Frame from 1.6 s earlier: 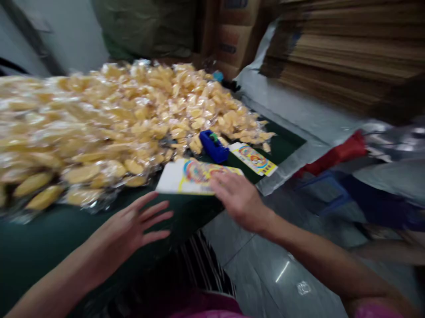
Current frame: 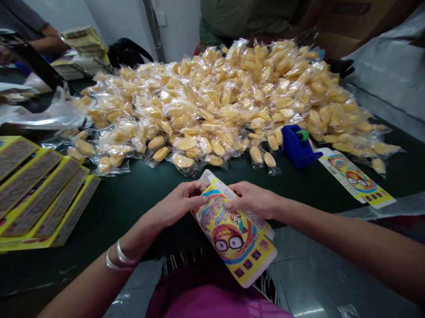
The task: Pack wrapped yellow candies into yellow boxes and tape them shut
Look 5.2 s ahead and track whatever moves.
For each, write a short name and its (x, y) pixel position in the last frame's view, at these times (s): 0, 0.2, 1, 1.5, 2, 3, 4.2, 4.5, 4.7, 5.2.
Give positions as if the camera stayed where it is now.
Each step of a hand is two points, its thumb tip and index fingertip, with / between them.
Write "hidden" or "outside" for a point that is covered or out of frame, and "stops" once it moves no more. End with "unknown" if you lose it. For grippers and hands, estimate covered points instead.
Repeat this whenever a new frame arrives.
yellow printed candy box: (232, 231) (223, 221) (224, 271) (232, 297) (239, 296) (240, 285) hidden hidden hidden hidden
left hand: (214, 197)/(206, 199) (188, 180)/(183, 170) (202, 231)/(196, 218) (200, 231)/(200, 235) (215, 234)/(207, 232) (227, 231)/(228, 228) unknown
right hand: (223, 208)/(216, 202) (226, 197)/(218, 191) (235, 237)/(232, 210) (244, 231)/(243, 238) (252, 236)/(256, 235) (256, 229)/(259, 237) (311, 133)/(315, 143) (325, 139)/(317, 143) (319, 148)/(314, 149) (288, 204)/(281, 188)

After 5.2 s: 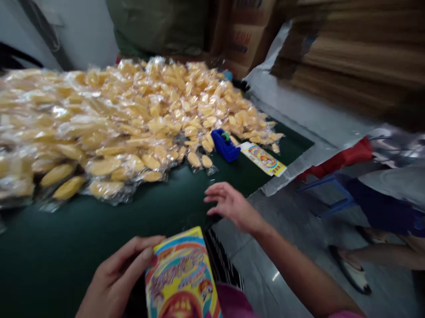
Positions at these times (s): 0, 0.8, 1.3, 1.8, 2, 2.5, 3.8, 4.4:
yellow printed candy box: hidden (170, 311) (173, 288) (174, 296) (175, 295) (174, 296) (159, 295) (169, 292)
strip of clear tape: hidden (159, 211) (156, 234) (165, 232) (165, 233) (165, 233) hidden hidden
right hand: (218, 200)/(215, 187) (174, 278)/(163, 213) (175, 249)/(168, 228) (177, 258)/(167, 234) (177, 258)/(168, 237) (179, 258)/(166, 236) (171, 269)/(150, 231) (165, 263)/(154, 237)

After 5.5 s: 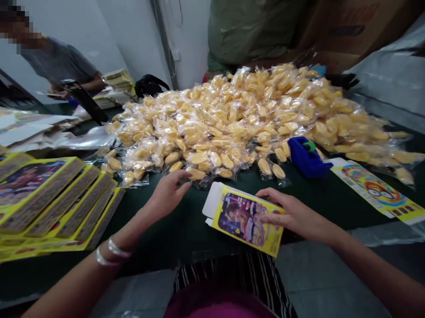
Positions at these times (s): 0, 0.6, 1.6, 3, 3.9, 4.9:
yellow printed candy box: (246, 219) (244, 209) (250, 211) (245, 213) stops
wrapped yellow candy: (196, 175) (189, 198) (216, 199) hidden hidden hidden
wrapped yellow candy: hidden hidden hidden (187, 189) (217, 191) (218, 191)
left hand: (195, 185)/(198, 179) (182, 196)/(188, 193) (208, 199)/(219, 195) (179, 193)/(183, 196) (217, 212)/(210, 209) (219, 208)/(218, 203)
right hand: (258, 216)/(255, 204) (261, 236)/(245, 200) (266, 235)/(252, 203) (261, 234)/(249, 204) stops

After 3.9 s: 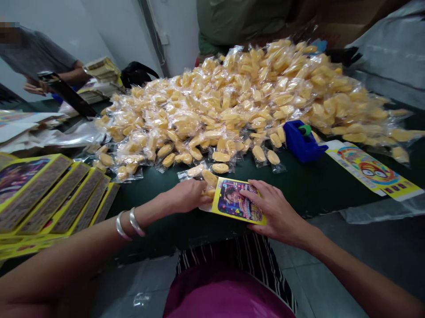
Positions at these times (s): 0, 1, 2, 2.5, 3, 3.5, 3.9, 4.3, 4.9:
yellow printed candy box: (239, 201) (239, 201) (238, 200) (235, 196) (210, 195) (228, 252) (233, 294) (231, 285) (231, 290)
wrapped yellow candy: (210, 180) (211, 180) (209, 179) (210, 186) (191, 161) (220, 210) hidden hidden hidden
left hand: (211, 201)/(204, 198) (212, 196)/(211, 192) (197, 174)/(198, 173) (206, 190)/(200, 179) (203, 185)/(178, 157) (212, 234)/(213, 219) (215, 283)/(227, 268) (211, 255)/(201, 231) (209, 244)/(205, 245)
right hand: (252, 221)/(240, 193) (253, 220)/(241, 192) (252, 220)/(241, 192) (244, 216)/(240, 189) (216, 217)/(227, 182) (234, 245)/(235, 189) (241, 293)/(243, 264) (240, 275)/(248, 230) (246, 251)/(251, 243)

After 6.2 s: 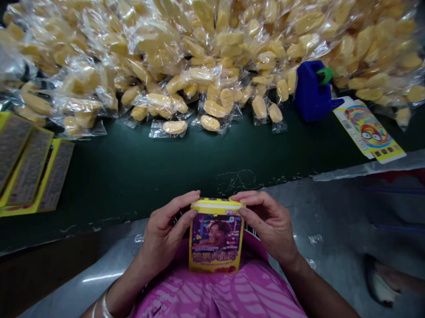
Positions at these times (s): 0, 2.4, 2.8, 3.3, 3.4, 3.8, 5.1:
strip of clear tape: hidden hidden (334, 120) (221, 182) (211, 187) (210, 172) (208, 194)
right hand: (240, 207)/(241, 206) (327, 99)/(322, 101) (321, 119)/(318, 125) (223, 228)/(217, 185) (220, 229)/(211, 190) (216, 226)/(209, 174) (214, 221)/(207, 194)

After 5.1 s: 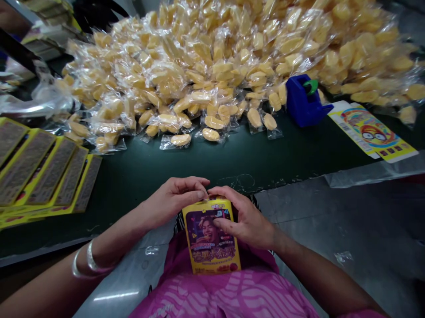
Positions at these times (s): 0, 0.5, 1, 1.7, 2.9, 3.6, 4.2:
yellow printed candy box: (211, 237) (210, 232) (211, 233) (211, 232) (212, 238) (213, 252) (208, 244)
left hand: (208, 193)/(205, 201) (210, 189)/(208, 196) (206, 193)/(207, 200) (208, 191)/(208, 198) (199, 191)/(197, 199) (215, 202)/(209, 210) (209, 196)/(207, 205)
right hand: (214, 220)/(207, 195) (213, 217)/(208, 191) (214, 216)/(210, 193) (213, 205)/(210, 200) (215, 203)/(212, 199) (215, 221)/(212, 208) (207, 221)/(213, 207)

